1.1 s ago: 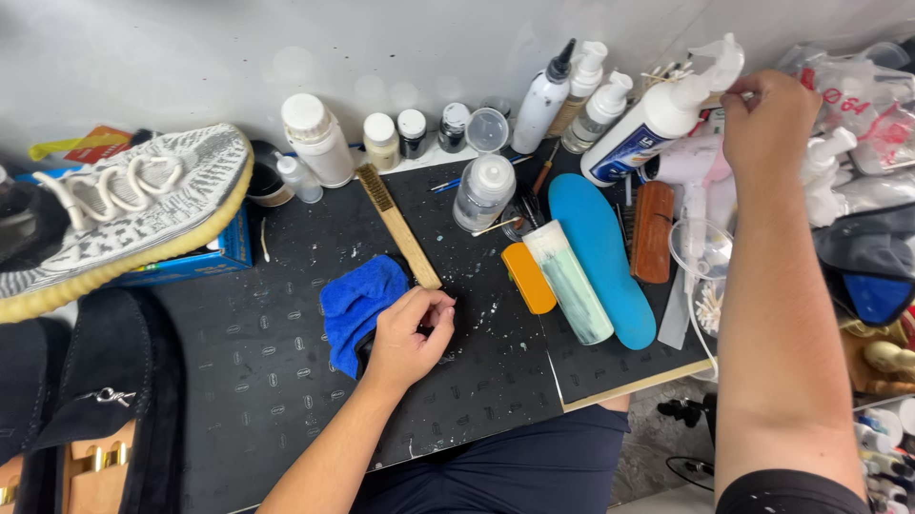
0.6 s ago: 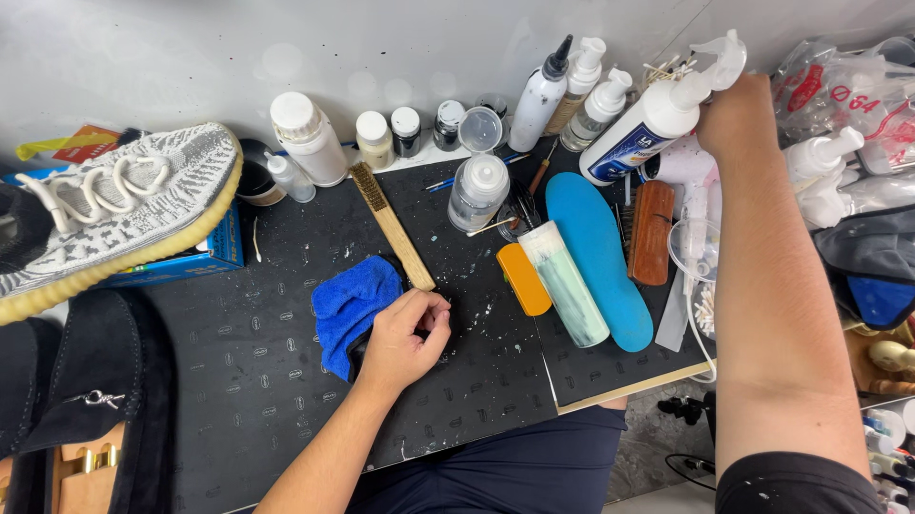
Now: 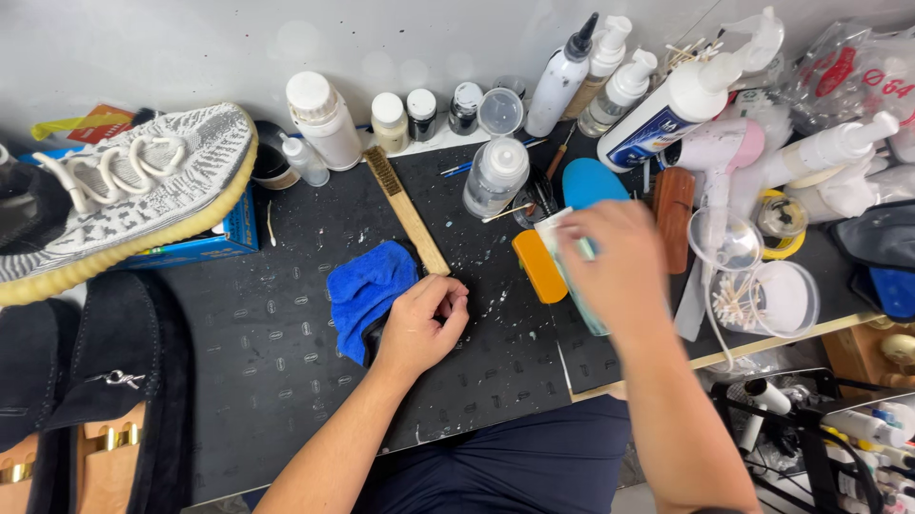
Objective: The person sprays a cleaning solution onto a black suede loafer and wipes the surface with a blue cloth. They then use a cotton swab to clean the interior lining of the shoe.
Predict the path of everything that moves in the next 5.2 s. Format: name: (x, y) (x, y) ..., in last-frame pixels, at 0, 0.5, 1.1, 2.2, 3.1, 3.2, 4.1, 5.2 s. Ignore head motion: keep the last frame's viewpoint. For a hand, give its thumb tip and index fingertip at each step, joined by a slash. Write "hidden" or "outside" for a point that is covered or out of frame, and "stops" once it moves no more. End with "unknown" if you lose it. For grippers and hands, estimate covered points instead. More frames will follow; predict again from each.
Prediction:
green-white bottle with black nozzle: (568, 260) (568, 260) (568, 260) (572, 250) (582, 111) (583, 108) (575, 99) (575, 99)
wooden cotton swab: (506, 213) (499, 232) (577, 219) hidden hidden hidden hidden hidden
left hand: (461, 303)/(461, 294) (458, 302)/(459, 296) (463, 301)/(461, 296) (465, 301)/(465, 295) (468, 302)/(468, 295) (469, 302)/(469, 295) (479, 338)/(474, 330) (451, 397)/(369, 356)
right hand: (565, 238)/(567, 233) (514, 223)/(508, 217) (605, 222)/(597, 214) (548, 265)/(586, 212) (560, 135)/(606, 89) (562, 135)/(611, 89) (536, 288)/(538, 263) (531, 284)/(531, 272)

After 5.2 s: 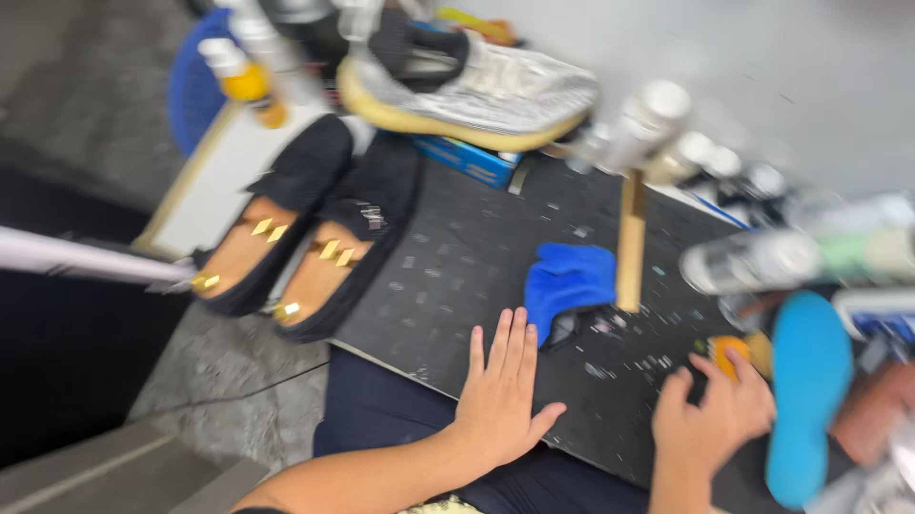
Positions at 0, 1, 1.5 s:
blue cloth: (569, 281) (627, 270) (718, 211)
small orange brush with white bristles: (728, 357) (736, 371) (752, 368)
left hand: (562, 408)/(527, 325) (643, 241)/(645, 224) (675, 280)/(705, 236)
right hand: (684, 375)/(693, 366) (719, 381)/(737, 382) (708, 383)/(750, 377)

